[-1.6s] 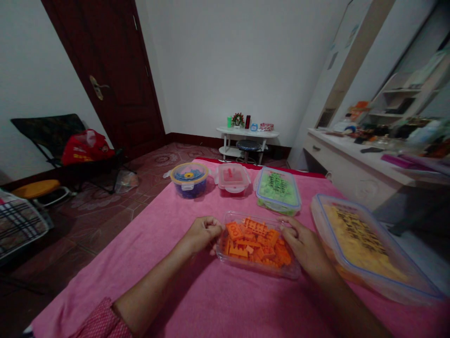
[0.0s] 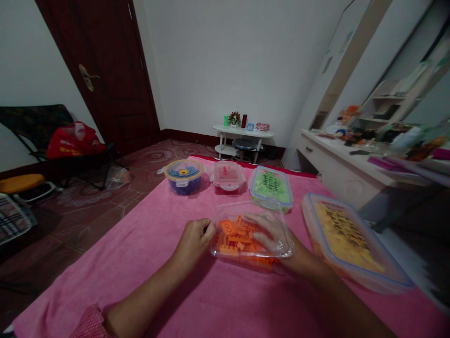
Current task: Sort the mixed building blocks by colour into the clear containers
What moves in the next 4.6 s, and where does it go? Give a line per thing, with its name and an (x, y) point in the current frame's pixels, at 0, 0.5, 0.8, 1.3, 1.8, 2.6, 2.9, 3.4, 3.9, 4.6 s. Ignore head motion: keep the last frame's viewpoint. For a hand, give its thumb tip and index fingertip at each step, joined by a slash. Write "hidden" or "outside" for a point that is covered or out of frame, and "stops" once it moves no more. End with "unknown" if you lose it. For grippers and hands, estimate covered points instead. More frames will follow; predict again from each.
clear thin plastic lid: (251, 230) (253, 231) (252, 232) (253, 234) (251, 238) (253, 236) (249, 236) (249, 239) stops
left hand: (214, 226)/(209, 240) (216, 225)/(210, 239) (215, 227)/(210, 240) (215, 227)/(210, 239) (220, 225)/(211, 237) (221, 217)/(213, 233) (219, 218)/(211, 235) (216, 208)/(210, 223) (223, 224)/(227, 208) (221, 226)/(218, 233)

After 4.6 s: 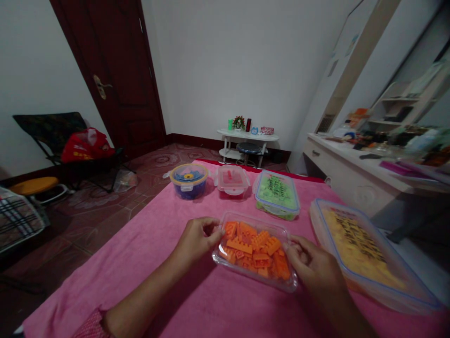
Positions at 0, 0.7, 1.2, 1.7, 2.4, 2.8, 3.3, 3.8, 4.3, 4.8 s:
clear thin plastic container: (255, 254) (259, 257) (256, 255) (258, 263) (260, 262) (260, 262) (262, 249) (262, 220) (259, 218) (277, 205)
clear thin plastic lid: (255, 249) (259, 250) (254, 245) (234, 198) (131, 240) (139, 232) (140, 238) (143, 245) stops
orange building blocks: (255, 251) (258, 252) (255, 252) (257, 262) (258, 262) (258, 261) (260, 249) (261, 223) (258, 245) (254, 241)
left hand: (226, 232)/(222, 239) (222, 229)/(215, 238) (218, 238)/(210, 249) (201, 208)/(196, 221) (91, 239)/(75, 263) (97, 267)/(107, 268) (151, 263)/(167, 244) (237, 191)/(245, 190) (222, 197)/(236, 188) (216, 193)/(234, 193)
right hand: (284, 245)/(283, 241) (294, 242)/(309, 263) (291, 240)/(285, 238) (299, 241)/(286, 228) (286, 244)/(280, 234) (285, 247)/(281, 234) (286, 232)/(286, 228) (287, 224)/(292, 225) (289, 233)/(295, 241) (298, 230)/(305, 241)

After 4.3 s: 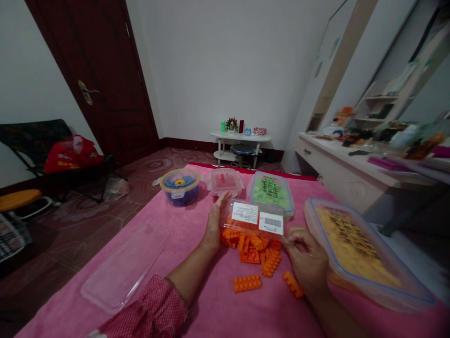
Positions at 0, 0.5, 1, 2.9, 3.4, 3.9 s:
clear thin plastic container: (253, 223) (271, 208) (281, 201) hidden hidden (375, 332)
large clear rectangular container: (356, 257) (356, 257) (356, 257) (356, 257) (356, 257) (341, 228)
large blue-rimmed lid: (358, 246) (358, 246) (358, 246) (358, 246) (358, 246) (342, 217)
yellow building blocks: (356, 250) (356, 250) (356, 250) (356, 250) (356, 250) (341, 222)
left hand: (214, 204)/(228, 193) (208, 199)/(227, 197) (199, 202)/(206, 215) (201, 194)/(203, 203) (205, 194)/(205, 202) (204, 198)/(204, 205)
right hand: (284, 236)/(290, 244) (293, 234)/(300, 245) (290, 231)/(302, 236) unknown

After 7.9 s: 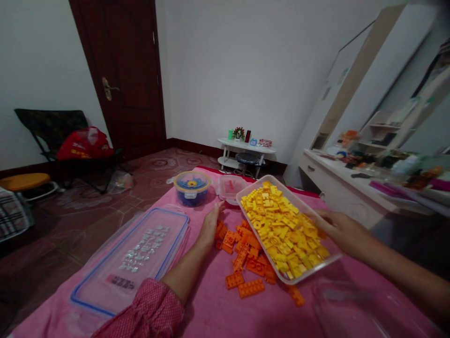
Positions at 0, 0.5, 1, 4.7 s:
large clear rectangular container: (285, 230) (265, 222) (263, 215) (323, 220)
yellow building blocks: (283, 230) (266, 222) (261, 219) (272, 260)
left hand: (216, 204)/(226, 202) (223, 208)/(229, 200) (216, 206)/(220, 201) (262, 230)/(264, 221)
right hand: (310, 213)/(309, 226) (294, 206)/(289, 203) (287, 202)/(286, 197) (338, 227)/(338, 225)

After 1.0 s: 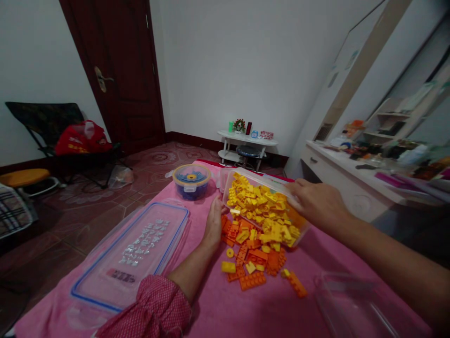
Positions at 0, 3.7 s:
large clear rectangular container: (266, 208) (327, 213)
yellow building blocks: (264, 212) (275, 254)
left hand: (216, 200)/(221, 194) (264, 223)/(266, 214)
right hand: (291, 195)/(289, 190) (342, 220)/(342, 217)

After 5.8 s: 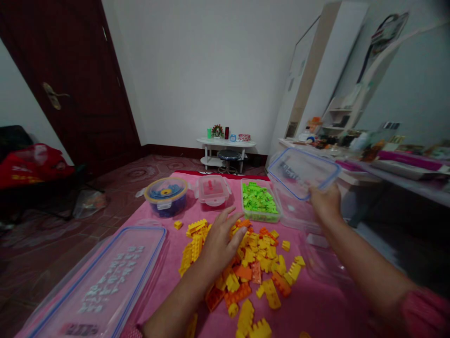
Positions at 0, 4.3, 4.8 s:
green building blocks: (259, 201) (259, 201) (244, 287)
left hand: (245, 228)/(246, 214) (211, 280)/(195, 238) (224, 264)/(224, 233)

